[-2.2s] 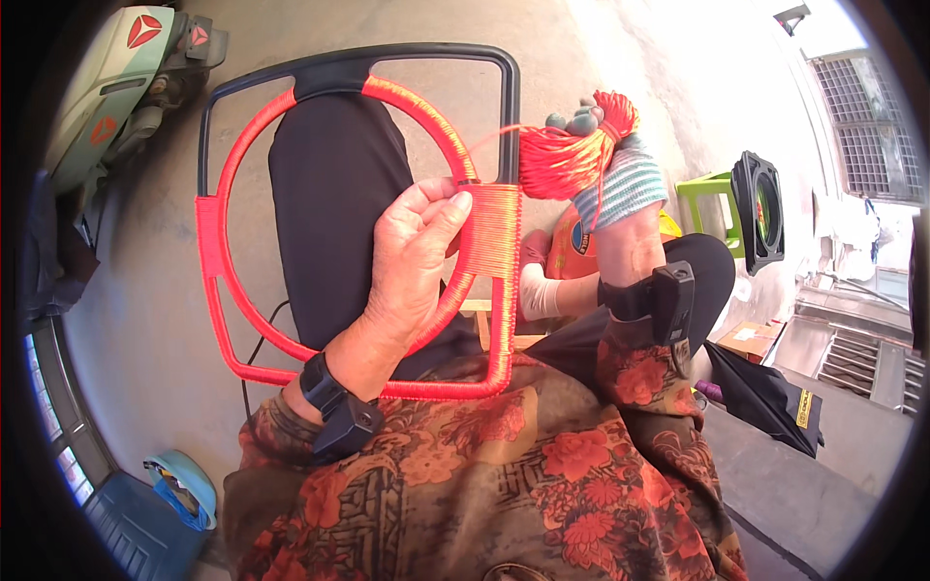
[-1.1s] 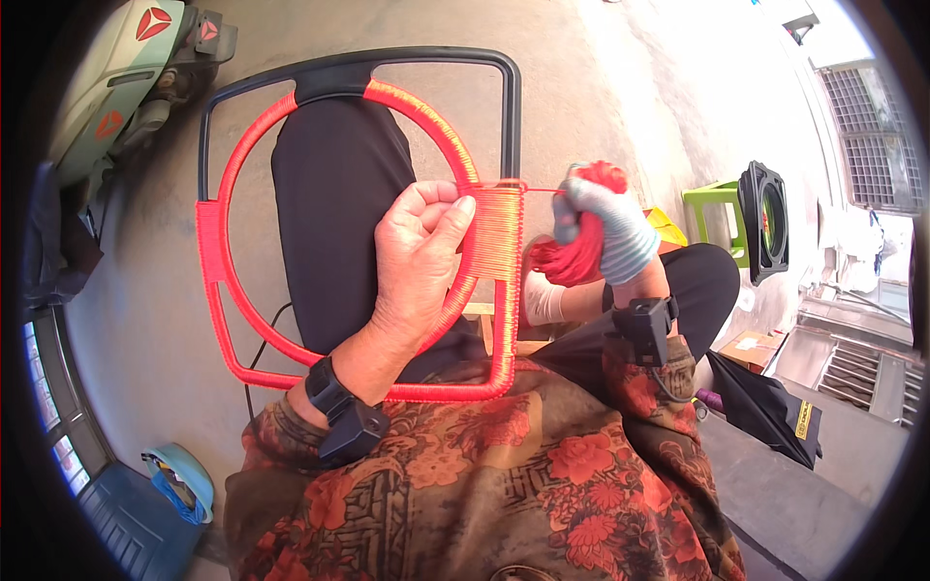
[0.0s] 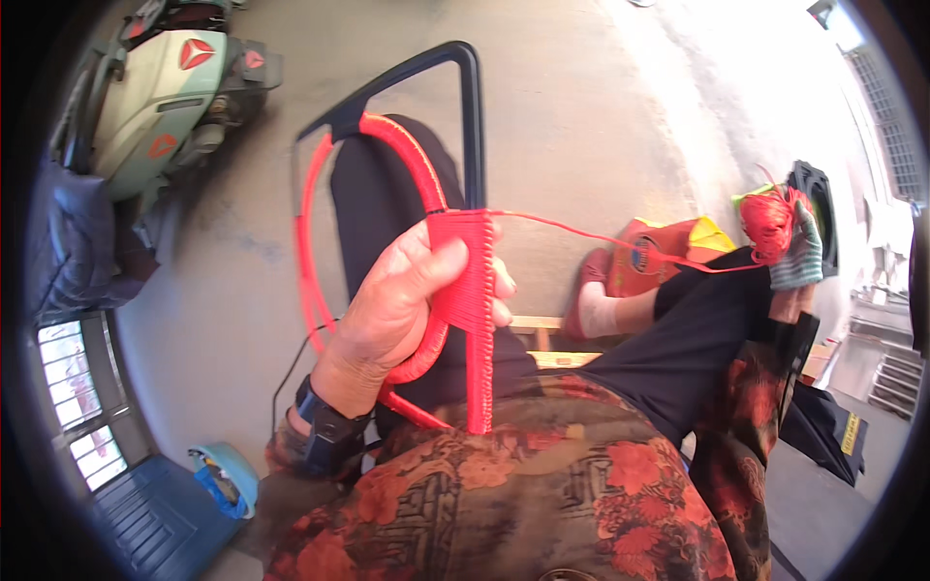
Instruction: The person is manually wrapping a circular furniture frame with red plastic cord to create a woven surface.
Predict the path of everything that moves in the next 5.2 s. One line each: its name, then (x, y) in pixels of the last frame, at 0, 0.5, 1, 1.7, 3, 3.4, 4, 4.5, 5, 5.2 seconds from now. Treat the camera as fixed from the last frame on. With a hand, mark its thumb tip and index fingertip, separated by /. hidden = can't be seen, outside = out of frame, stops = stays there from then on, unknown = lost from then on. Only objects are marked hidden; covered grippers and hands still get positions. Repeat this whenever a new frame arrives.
black frame wrapped in red cord: (389, 240) (306, 271) (353, 263) (390, 256) (414, 242) (419, 248) stops
bundle of red plastic cord: (769, 222) (588, 258) (385, 325) (552, 225) (691, 278) (784, 241) (468, 229) (655, 198) (583, 241) (580, 240)
left hand: (451, 239)/(490, 232) (229, 284)/(296, 324) (292, 273)/(387, 292) (424, 219)/(450, 220) (552, 224)/(539, 218) (549, 212)/(547, 217) (456, 215)/(456, 186) (494, 230)/(488, 222) (514, 245)/(505, 233) (516, 244)/(505, 233)
right hand: (803, 204)/(786, 191) (549, 281)/(553, 256) (397, 311)/(369, 274) (503, 196)/(511, 216) (718, 227)/(693, 248) (815, 249)/(794, 213) (576, 188)/(608, 130) (650, 184)/(645, 168) (548, 234)/(554, 227) (545, 235)/(551, 229)

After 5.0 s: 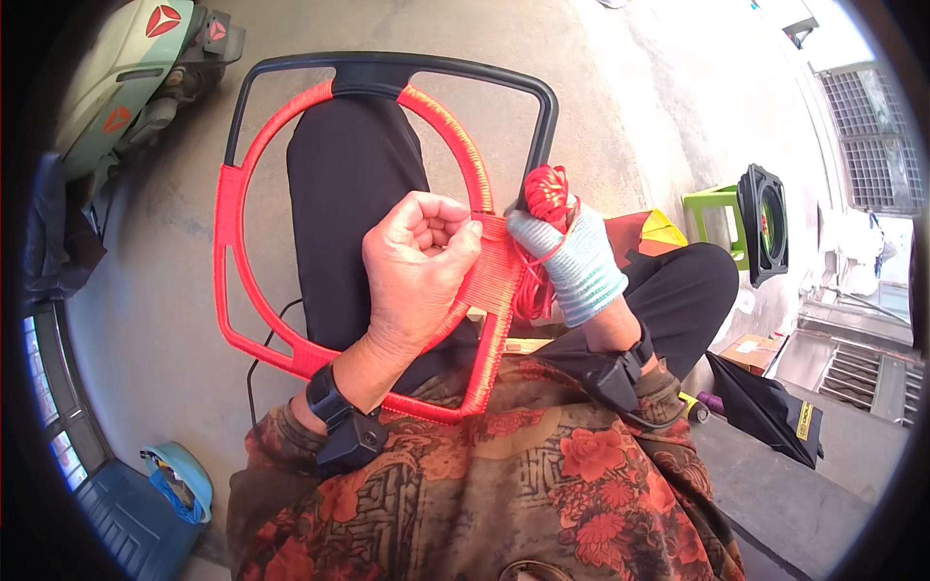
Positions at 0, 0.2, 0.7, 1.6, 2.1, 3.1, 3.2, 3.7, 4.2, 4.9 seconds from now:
bundle of red plastic cord: (542, 225) (539, 224) (538, 218) (740, 209) (567, 262) (634, 211) (624, 150) (408, 180) (622, 185) (571, 236)
left hand: (474, 227)/(464, 214) (475, 226)/(464, 214) (471, 221)/(459, 214) (460, 206)/(458, 201) (460, 203)/(462, 207) (460, 203)/(453, 179) (449, 191)/(445, 164) (445, 214)/(455, 190) (458, 211)/(466, 209) (459, 212)/(460, 202)
right hand: (507, 217)/(513, 211) (504, 218)/(509, 212) (501, 212)/(504, 210) (745, 202)/(732, 193) (561, 208)/(525, 206) (614, 191)/(627, 182) (617, 164)/(637, 133) (518, 193)/(512, 181) (680, 185)/(654, 164) (554, 201)/(538, 202)

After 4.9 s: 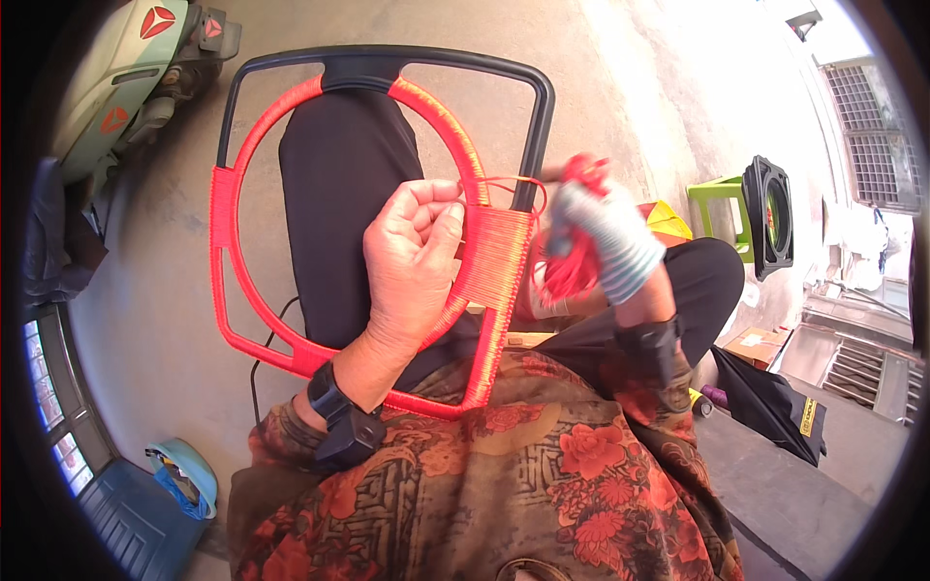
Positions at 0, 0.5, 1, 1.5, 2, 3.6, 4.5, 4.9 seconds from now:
black frame wrapped in red cord: (372, 225) (369, 228) (366, 228) (365, 228) (367, 227) (365, 224) (319, 220) (359, 222)
bundle of red plastic cord: (575, 229) (550, 219) (545, 216) (558, 234) (628, 247) (725, 229) (521, 307) (502, 171)
left hand: (460, 205)/(460, 195) (466, 217)/(447, 186) (464, 217)/(455, 184) (467, 214)/(463, 201) (470, 217)/(468, 202) (456, 189)/(484, 187) (370, 172)/(403, 157) (499, 198)/(500, 202)
right hand: (558, 194)/(541, 195) (505, 216)/(512, 211) (500, 210)/(505, 207) (523, 249)/(524, 237) (675, 191)/(655, 201) (766, 206)/(745, 203) (509, 311)/(511, 292) (544, 125)/(478, 158)

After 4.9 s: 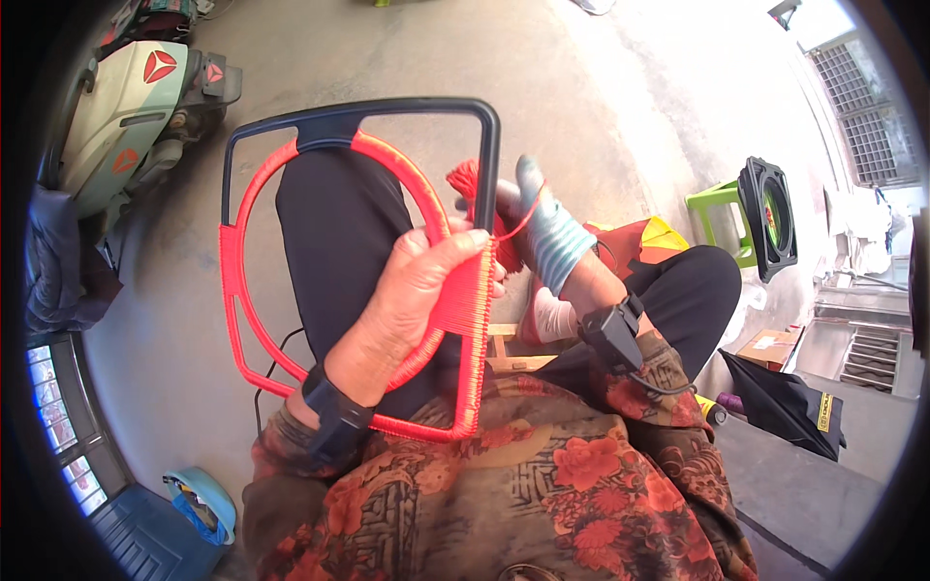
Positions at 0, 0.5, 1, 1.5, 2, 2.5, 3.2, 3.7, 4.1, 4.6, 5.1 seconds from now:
bundle of red plastic cord: (487, 206) (463, 165) (669, 253) (539, 278) (574, 257) (584, 245) (507, 111) (472, 157) (742, 242) (572, 262) (575, 263)
left hand: (480, 234)/(483, 237) (477, 236)/(488, 231) (470, 230)/(470, 227) (453, 230)/(444, 216) (465, 242)/(462, 223) (461, 230)/(460, 227) (475, 227)/(427, 180) (472, 229)/(476, 213) (470, 219)/(468, 219) (463, 223)/(460, 209) (476, 227)/(471, 218)
right hand: (521, 159)/(465, 195) (441, 201)/(458, 147) (657, 245)/(665, 230) (533, 221)/(495, 208) (621, 194)/(587, 205) (598, 180)/(576, 204) (472, 184)/(452, 149) (521, 188)/(526, 174) (780, 205)/(751, 194) (530, 266)/(538, 263) (571, 232)/(556, 245)

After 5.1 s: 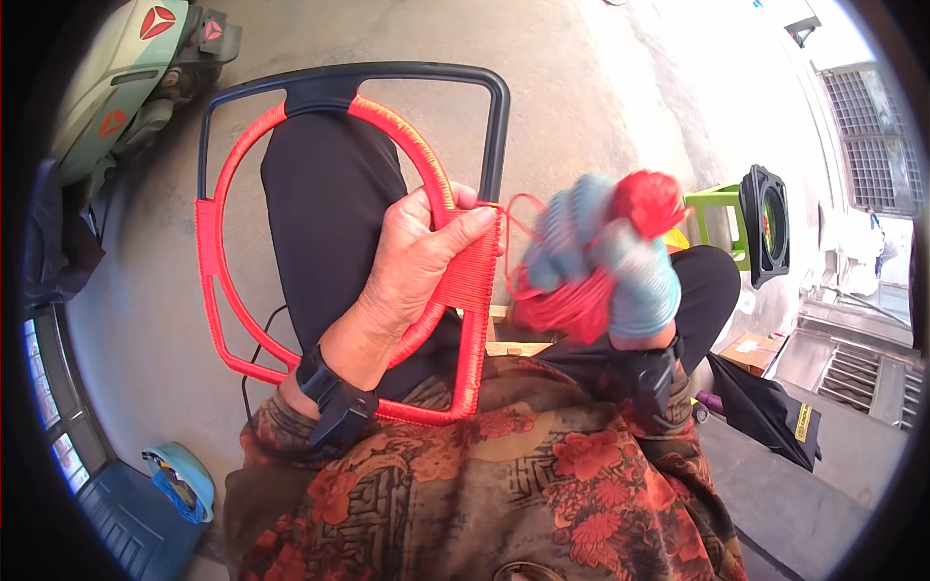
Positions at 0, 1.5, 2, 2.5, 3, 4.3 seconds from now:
bundle of red plastic cord: (603, 261) (605, 209) (622, 211) (567, 248) (612, 226) (470, 134)
left hand: (488, 208)/(482, 197) (483, 206)/(484, 211) (483, 202)/(484, 206) (479, 201)/(478, 186) (485, 198)/(479, 201) (493, 203)/(502, 173)
right hand: (605, 228)/(582, 238) (621, 230)/(630, 189) (607, 216)/(617, 210) (583, 187)/(565, 203) (657, 161)/(588, 178) (522, 199)/(507, 188)

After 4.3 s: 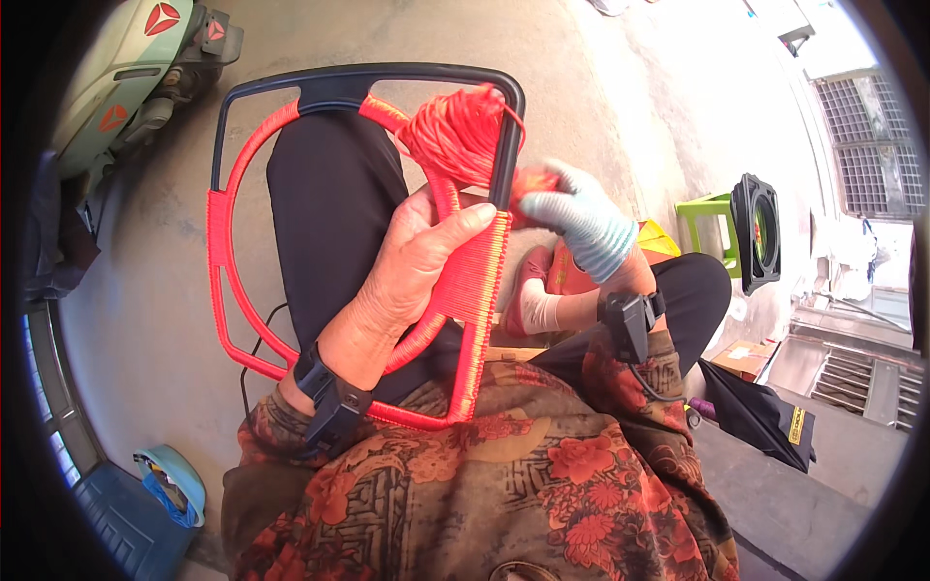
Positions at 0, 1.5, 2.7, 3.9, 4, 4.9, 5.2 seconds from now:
bundle of red plastic cord: (468, 142) (696, 231) (456, 147) (573, 244) (570, 232) (682, 172) (484, 118)
left hand: (492, 208)/(500, 179) (470, 202)/(468, 204) (478, 202)/(469, 167) (477, 197)/(478, 177) (481, 202)/(489, 183) (478, 201)/(470, 178) (487, 206)/(441, 154)
right hand: (518, 205)/(503, 195) (747, 187)/(713, 172) (442, 179)/(468, 148) (583, 205)/(568, 205) (604, 182)/(586, 188) (694, 161)/(685, 147) (520, 134)/(504, 97)

